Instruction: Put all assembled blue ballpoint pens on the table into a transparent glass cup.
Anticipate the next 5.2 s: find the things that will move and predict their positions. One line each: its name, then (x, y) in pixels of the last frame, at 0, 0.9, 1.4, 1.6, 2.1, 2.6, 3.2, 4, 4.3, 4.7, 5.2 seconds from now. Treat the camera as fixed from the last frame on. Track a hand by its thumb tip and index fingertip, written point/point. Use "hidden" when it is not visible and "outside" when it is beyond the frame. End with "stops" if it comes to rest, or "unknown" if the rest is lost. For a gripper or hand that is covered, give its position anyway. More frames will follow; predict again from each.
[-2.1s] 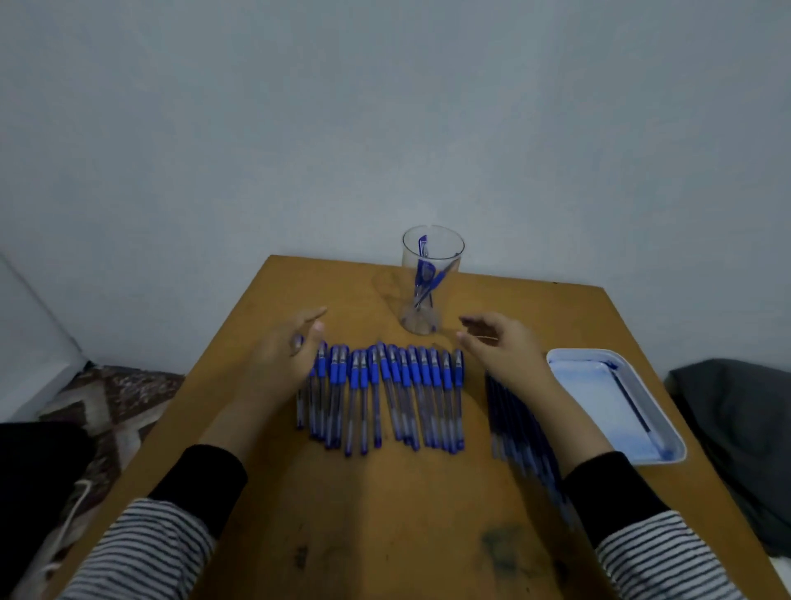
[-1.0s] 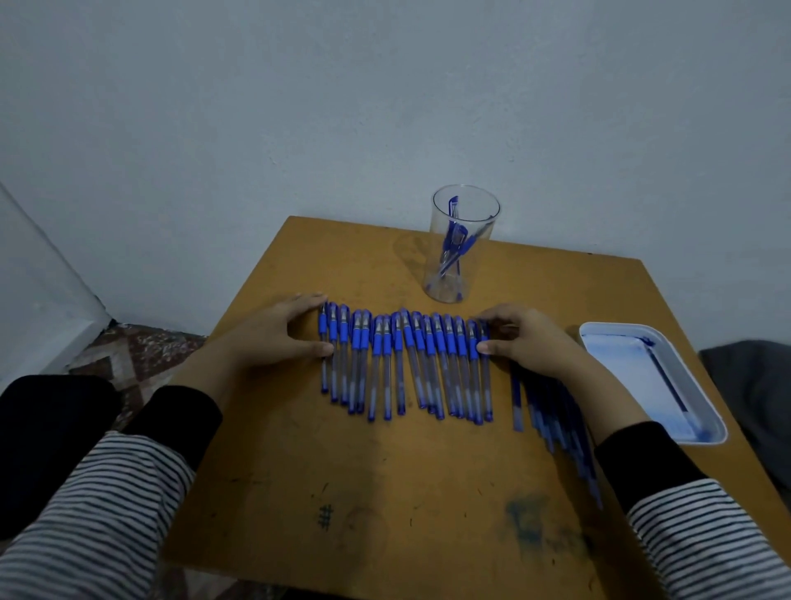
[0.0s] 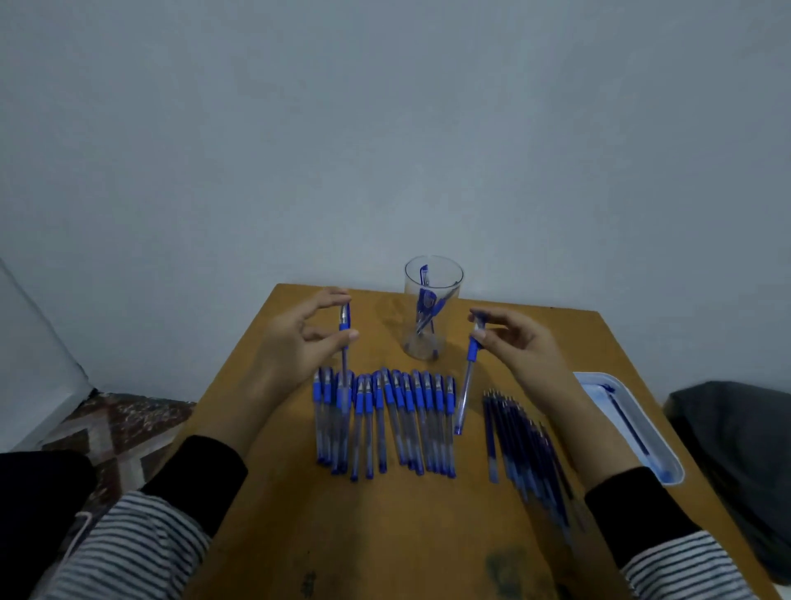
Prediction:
blue ballpoint pen: (345, 350) (429, 301) hidden hidden hidden hidden hidden hidden hidden hidden hidden
blue ballpoint pen: (470, 374) (495, 237) (434, 308) hidden hidden hidden hidden hidden hidden hidden hidden
blue ballpoint pen: (318, 417) (318, 417) (318, 417) (318, 417) (318, 417) (318, 417) (321, 413) (324, 389) (366, 321) (413, 221) (427, 295)
blue ballpoint pen: (450, 427) (450, 427) (450, 427) (450, 427) (450, 427) (450, 427) (453, 423) (458, 379) (459, 340) (484, 268) (490, 244)
left hand: (355, 336)/(351, 298) (419, 278)/(424, 276) (416, 291)/(422, 267) (400, 307)/(401, 276) (328, 372)/(328, 344) (336, 408)/(325, 354) (333, 407)/(320, 356) (339, 378)/(333, 324) (375, 306)/(367, 253) (412, 212)/(402, 165) (422, 267)/(422, 265)
right hand: (474, 336)/(470, 311) (523, 225)/(540, 206) (446, 273)/(441, 266) (464, 287)/(460, 271) (442, 377)/(447, 356) (439, 409)/(438, 369) (441, 409)/(438, 371) (449, 368)/(457, 315) (465, 311)/(470, 274) (497, 248)/(521, 209) (508, 232)/(532, 204)

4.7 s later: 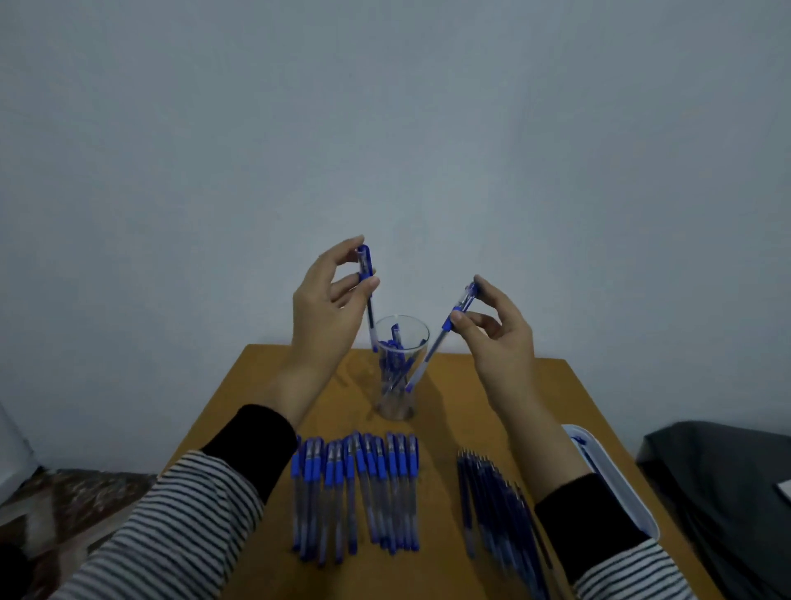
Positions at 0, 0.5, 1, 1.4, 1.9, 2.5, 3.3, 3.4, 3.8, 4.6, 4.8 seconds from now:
blue ballpoint pen: (370, 298) (390, 363) hidden hidden hidden hidden hidden hidden hidden hidden hidden
blue ballpoint pen: (442, 335) (448, 312) hidden hidden hidden hidden hidden hidden hidden hidden hidden
blue ballpoint pen: (297, 494) (297, 494) (297, 494) (297, 494) (297, 494) (294, 494) (294, 464) (304, 447) (351, 332) (388, 368) hidden
blue ballpoint pen: (414, 492) (414, 492) (414, 492) (414, 492) (414, 492) (412, 488) (417, 460) (421, 445) (438, 361) (431, 323) (409, 370)
left hand: (373, 282)/(361, 242) (388, 330)/(388, 328) (381, 350)/(386, 326) (320, 418)/(324, 395) (303, 467)/(296, 424) (308, 476)/(300, 426) (313, 449)/(304, 390) (320, 432)/(311, 377) (360, 311)/(341, 259) (381, 337)/(383, 331) (380, 342)/(385, 330)
right hand: (456, 313)/(475, 277) (466, 297)/(485, 271) (427, 331)/(422, 324) (425, 401)/(422, 385) (405, 458)/(404, 429) (402, 462)/(403, 427) (415, 431)/(417, 392) (421, 413)/(425, 379) (461, 333)/(477, 305) (447, 300)/(451, 280) (423, 324)/(417, 314)

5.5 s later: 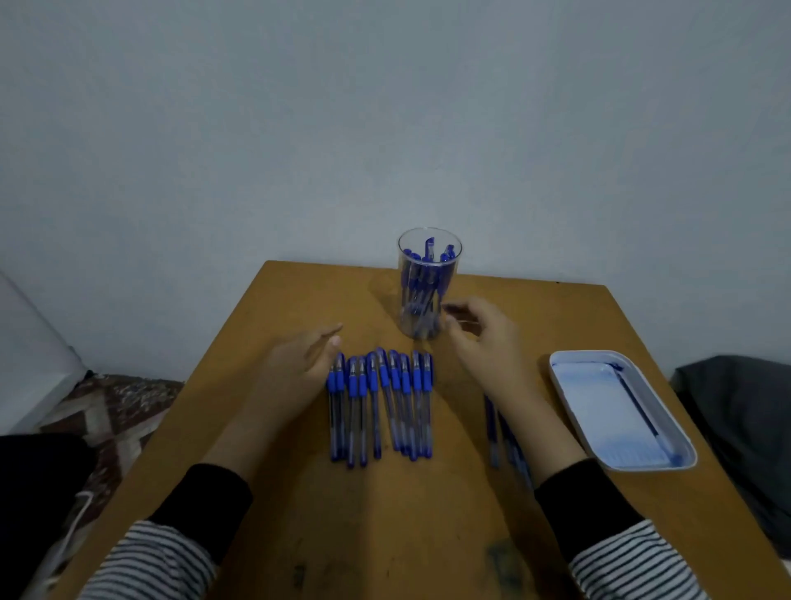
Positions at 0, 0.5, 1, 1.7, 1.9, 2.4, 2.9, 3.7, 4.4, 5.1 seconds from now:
blue ballpoint pen: (332, 412) (332, 412) (331, 409) (331, 396) (344, 375) (394, 253) (429, 178) (420, 269) hidden hidden
blue ballpoint pen: (428, 406) (428, 406) (427, 405) (435, 370) (442, 352) (468, 254) (501, 178) (449, 230) hidden hidden
left hand: (337, 339)/(340, 322) (346, 400)/(329, 343) (348, 409)/(334, 348) (344, 376)/(338, 322) (354, 356)/(348, 301) (399, 235)/(390, 175) (426, 168)/(415, 122) (410, 254)/(415, 246) (364, 315)/(366, 294) (351, 405)/(343, 351)
right hand: (446, 318)/(439, 303) (420, 378)/(420, 344) (420, 382)/(418, 345) (432, 353)/(439, 303) (442, 327)/(450, 280) (485, 226)/(505, 180) (519, 167)/(549, 128) (466, 212)/(465, 193) (461, 297)/(453, 278) (409, 375)/(411, 341)

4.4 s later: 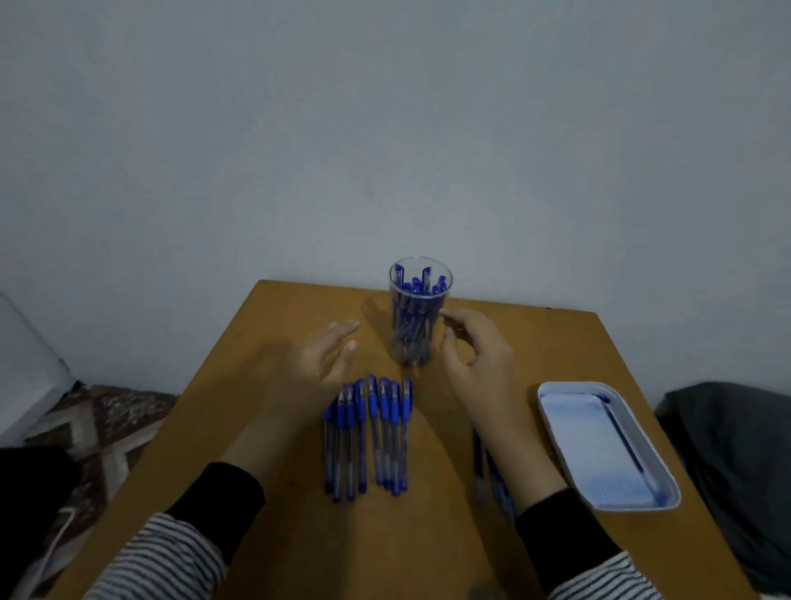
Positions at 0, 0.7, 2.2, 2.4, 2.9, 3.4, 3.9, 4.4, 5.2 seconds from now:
blue ballpoint pen: (329, 443) (327, 438) (356, 302) (374, 237) (409, 276) hidden hidden hidden hidden
blue ballpoint pen: (405, 434) (405, 434) (446, 308) (462, 258) (471, 227) (429, 299) hidden hidden hidden
left hand: (353, 345)/(356, 323) (337, 436)/(332, 379) (367, 275)/(362, 225) (380, 217)/(373, 163) (412, 247)/(416, 224) (400, 289)/(404, 264) (330, 363)/(339, 348) (349, 428)/(342, 376) (351, 443)/(345, 374)
right hand: (450, 331)/(442, 312) (397, 405)/(400, 368) (464, 271)/(470, 233) (484, 232)/(500, 195) (491, 212)/(505, 178) (449, 262)/(441, 251) (433, 342)/(428, 324) (395, 403)/(393, 379) (385, 415)/(393, 375)

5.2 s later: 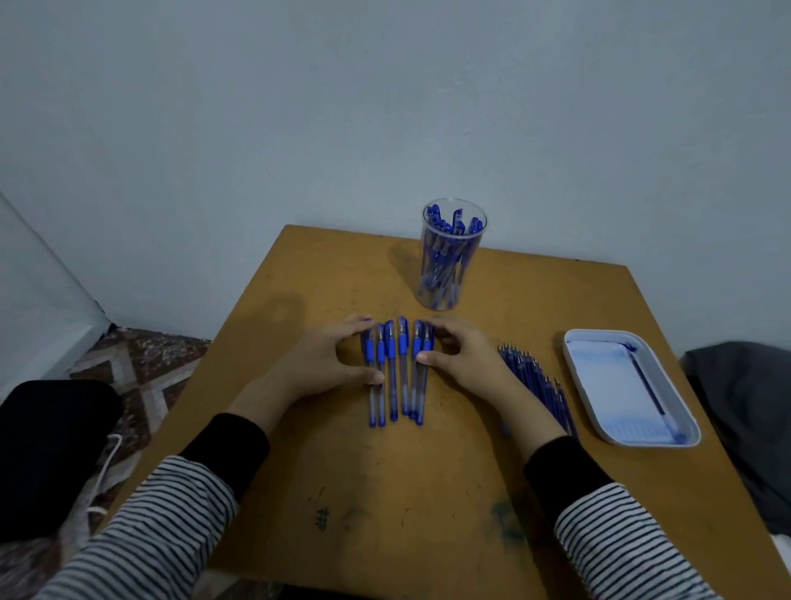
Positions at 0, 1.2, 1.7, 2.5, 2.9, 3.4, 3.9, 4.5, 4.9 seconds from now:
blue ballpoint pen: (370, 376) (415, 205) (459, 169) hidden hidden hidden hidden hidden hidden
blue ballpoint pen: (424, 374) (485, 228) (548, 144) hidden hidden hidden hidden hidden hidden
blue ballpoint pen: (381, 375) (381, 375) (381, 375) (381, 375) (381, 375) (383, 374) (373, 350) (433, 147) (444, 225)
blue ballpoint pen: (415, 370) (415, 370) (415, 370) (415, 370) (415, 370) (417, 370) (423, 357) (515, 188) (516, 169)
left hand: (383, 377)/(375, 315) (418, 180)/(420, 123) (460, 146)/(472, 102) (394, 261)/(403, 241) (378, 338)/(378, 310) (394, 373)/(383, 314) (389, 345)/(383, 286) (435, 131)/(434, 68) (443, 190)/(447, 178)
right hand: (414, 354)/(422, 318) (499, 194)/(518, 147) (559, 141)/(597, 102) (487, 239)/(484, 221) (416, 332)/(418, 313) (407, 345)/(408, 317) (416, 337)/(423, 296) (542, 166)/(569, 136) (532, 156)/(549, 126)

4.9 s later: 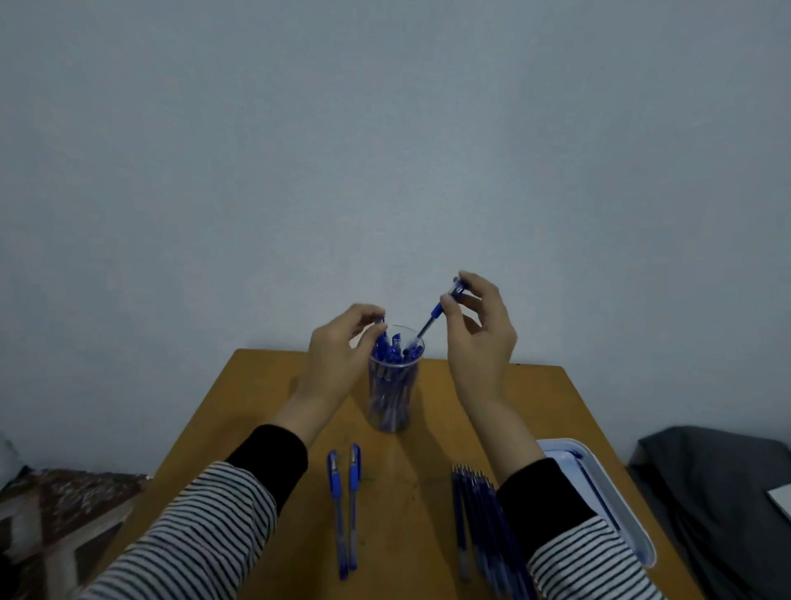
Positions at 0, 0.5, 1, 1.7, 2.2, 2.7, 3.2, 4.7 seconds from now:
blue ballpoint pen: (434, 315) (393, 376) hidden hidden hidden hidden hidden hidden
blue ballpoint pen: (337, 515) (337, 515) (337, 515) (335, 515) (329, 503) (341, 441) (373, 306) hidden
blue ballpoint pen: (353, 506) (353, 506) (353, 506) (354, 506) (366, 495) (399, 419) (436, 325) hidden
left hand: (379, 324)/(382, 314) (371, 354)/(372, 326) (319, 450)/(328, 427) (350, 522)/(337, 443) (343, 505)/(330, 430) (351, 409)/(347, 372) (374, 274)/(371, 242) (367, 371)/(362, 335)
right hand: (450, 298)/(459, 276) (409, 345)/(404, 337) (397, 429)/(393, 407) (343, 482)/(344, 438) (363, 477)/(368, 426) (412, 382)/(414, 351) (459, 299)/(473, 272) (403, 372)/(421, 336)

